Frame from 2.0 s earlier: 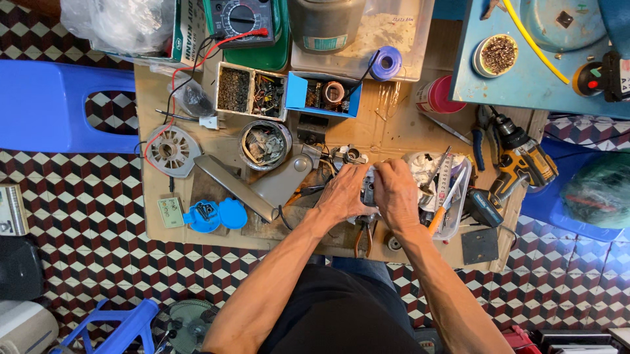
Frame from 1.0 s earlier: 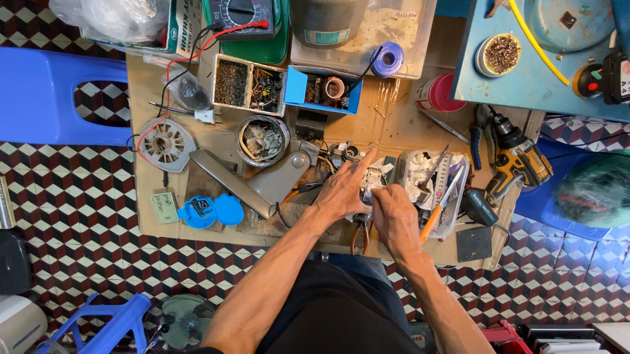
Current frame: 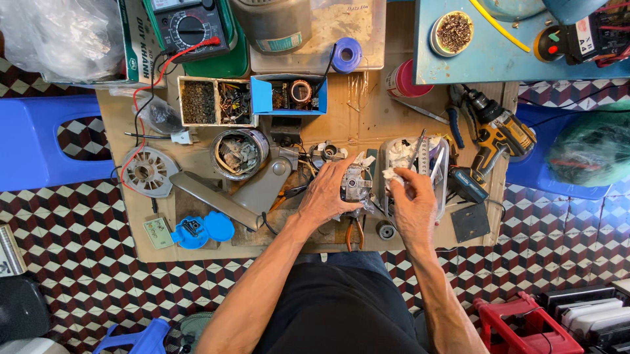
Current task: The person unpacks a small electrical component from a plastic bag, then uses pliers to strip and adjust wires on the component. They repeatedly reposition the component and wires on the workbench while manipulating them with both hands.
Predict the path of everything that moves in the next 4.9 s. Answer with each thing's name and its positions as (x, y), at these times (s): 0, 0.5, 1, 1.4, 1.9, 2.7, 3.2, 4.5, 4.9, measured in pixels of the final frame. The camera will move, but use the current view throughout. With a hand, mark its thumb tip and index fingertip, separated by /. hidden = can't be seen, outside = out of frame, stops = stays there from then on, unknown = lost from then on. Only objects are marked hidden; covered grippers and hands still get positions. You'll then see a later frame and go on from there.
crumpled white tissue: (392, 177) (367, 164) (400, 170) (355, 124) (343, 100) stops
orange-handled knife: (434, 173) (434, 173) (434, 173) (434, 173) (439, 183) (371, 204) (369, 195) (376, 191) (368, 189)
right hand: (392, 182)/(396, 171) (360, 182)/(364, 174) (405, 173)/(397, 167) (361, 126)/(353, 121) (429, 190)/(439, 191) (380, 210)/(383, 192) (378, 199)/(378, 185) (384, 195)/(382, 177) (380, 193)/(378, 179)

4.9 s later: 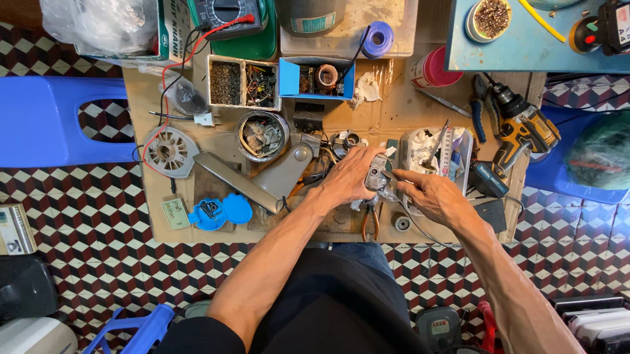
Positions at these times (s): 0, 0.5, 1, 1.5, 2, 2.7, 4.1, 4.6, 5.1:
orange-handled knife: (393, 177) (392, 180) (389, 185) (425, 226) (399, 179) (389, 220) (377, 220) (389, 204) (449, 177)
left hand: (374, 196)/(382, 150) (377, 199)/(387, 155) (374, 199)/(379, 152) (374, 198)/(374, 151) (374, 200)/(372, 148) (371, 202)/(373, 154) (372, 199)/(365, 155) (373, 197)/(368, 154) (369, 197)/(369, 150)
right hand: (400, 184)/(397, 171) (397, 186)/(392, 177) (389, 191)/(393, 176) (415, 185)/(406, 186) (402, 189)/(392, 192) (381, 206)/(373, 211) (370, 201)/(368, 203) (379, 208)/(387, 207) (435, 186)/(448, 169)

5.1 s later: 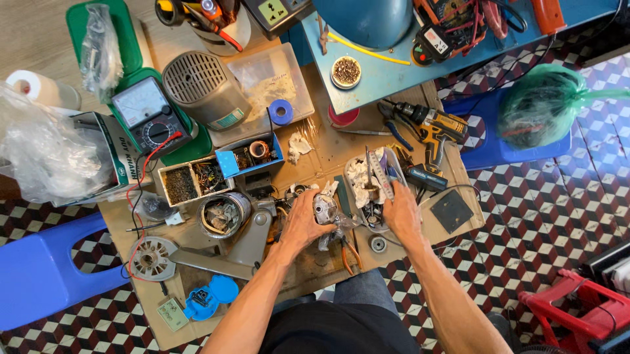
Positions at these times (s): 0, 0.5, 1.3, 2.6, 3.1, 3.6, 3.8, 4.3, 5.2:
gray metal fan motor with gearbox: (325, 208) (318, 210) (319, 205) (327, 202) (328, 202) (328, 203) (328, 202) (326, 200) (311, 203)
orange-handled knife: (388, 187) (374, 200) stops
blue-handled screwdriver: hidden hidden (403, 178) (337, 215) (329, 205) (328, 204) (332, 210) (343, 226) (331, 224)
left hand: (334, 229)/(318, 189) (327, 229)/(309, 189) (328, 224)/(308, 185) (339, 218)/(320, 185) (341, 219)/(321, 186) (334, 213)/(319, 185) (339, 220)/(319, 185) (335, 219)/(314, 185) (329, 233)/(326, 223)
right hand: (389, 198)/(394, 180) (389, 175)/(386, 168) (401, 165)/(403, 157) (336, 219)/(333, 204) (332, 211)/(330, 204) (333, 212)/(331, 202) (339, 212)/(334, 204) (350, 205)/(340, 209) (362, 217)/(356, 206)

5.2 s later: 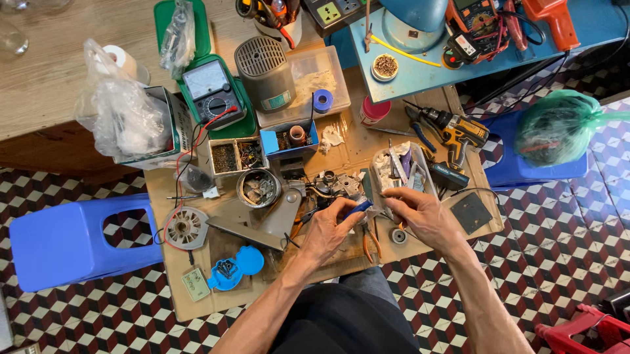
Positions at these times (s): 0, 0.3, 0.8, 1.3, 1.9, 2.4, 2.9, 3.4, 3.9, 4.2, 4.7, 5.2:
blue-handled screwdriver: (361, 207) (355, 205) (353, 205) (346, 199) (348, 208) (346, 214) (353, 230) (389, 220) (392, 210) (381, 203) (362, 188) (377, 188)
left hand: (359, 215)/(356, 207) (355, 214)/(352, 204) (349, 212)/(348, 204) (342, 207)/(341, 197) (343, 217)/(344, 207) (339, 222)/(339, 209) (348, 235)/(351, 228) (371, 233)/(374, 224) (362, 212)/(340, 177) (359, 207)/(341, 176) (354, 201)/(339, 164) (306, 212)/(304, 206)
right hand: (392, 201)/(385, 193) (391, 205)/(384, 199) (379, 208)/(376, 204) (381, 201)/(376, 196) (371, 203)/(368, 196) (372, 207)/(367, 209) (372, 222)/(367, 223) (381, 215)/(369, 217) (381, 207)/(378, 208) (367, 197)/(367, 208) (345, 189)/(364, 180) (360, 185)/(369, 196)

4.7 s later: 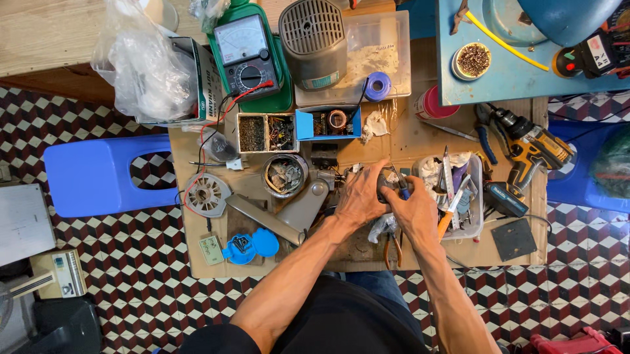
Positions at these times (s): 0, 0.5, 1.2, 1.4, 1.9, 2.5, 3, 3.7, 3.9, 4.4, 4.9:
gray metal fan motor with gearbox: (389, 184) (392, 187) (379, 195) (379, 197) (379, 199) (377, 204) (380, 210) (388, 181) (385, 177) (386, 173) (388, 181)
blue-handled screwdriver: (404, 191) (422, 193) (406, 206) (403, 211) (407, 209) (405, 214) (404, 223) (412, 188) (414, 178) (427, 203) (372, 279)
round tin can of scraps: (285, 175) (285, 175) (285, 175) (285, 175) (283, 173) (274, 182) (411, 156) (401, 160) stops
left hand: (391, 202)/(385, 158) (335, 204)/(334, 194) (356, 200)/(357, 190) (338, 201)/(336, 191) (280, 178)/(257, 170) (256, 189)/(252, 176) (383, 149)/(391, 127) (375, 185)/(365, 150) (389, 202)/(375, 144) (388, 196)/(379, 143) (380, 203)/(379, 146)
right hand: (385, 189)/(408, 180) (402, 186)/(409, 198) (391, 201)/(393, 205) (386, 207)/(387, 207) (392, 208)/(392, 206) (391, 213)/(389, 207) (388, 218)/(386, 214) (400, 187)/(397, 185) (403, 177)/(405, 173) (416, 197)/(415, 193) (365, 266)/(365, 263)

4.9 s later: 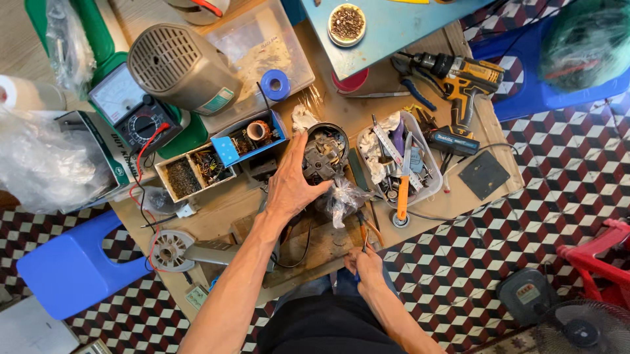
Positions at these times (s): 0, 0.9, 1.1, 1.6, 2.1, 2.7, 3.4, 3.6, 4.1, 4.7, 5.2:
gray metal fan motor with gearbox: (318, 163) (318, 153) (320, 150) (323, 149) (323, 146) (328, 148) (333, 150) (329, 146) (324, 147) (330, 149) (333, 147)
blue-handled screwdriver: (362, 258) (383, 206) (351, 164) (328, 155) (327, 151) (329, 154) (348, 146) (345, 141) (334, 141) (336, 153) (342, 150)
left hand: (329, 186)/(303, 130) (333, 170)/(300, 125) (333, 168)/(302, 125) (334, 159)/(299, 122) (333, 154)/(305, 117) (328, 153)/(313, 121) (351, 170)/(311, 119) (347, 168)/(308, 119) (340, 168)/(303, 121) (346, 169)/(310, 122) (347, 166)/(310, 120)
right hand: (351, 248)/(350, 245) (371, 207)/(377, 196) (354, 165)/(353, 156) (331, 164)/(328, 151) (329, 149)/(327, 147) (329, 165)/(330, 148) (352, 147)/(354, 137) (344, 149)/(344, 135) (338, 150)/(337, 132) (342, 156)/(347, 135) (343, 153)/(349, 134)

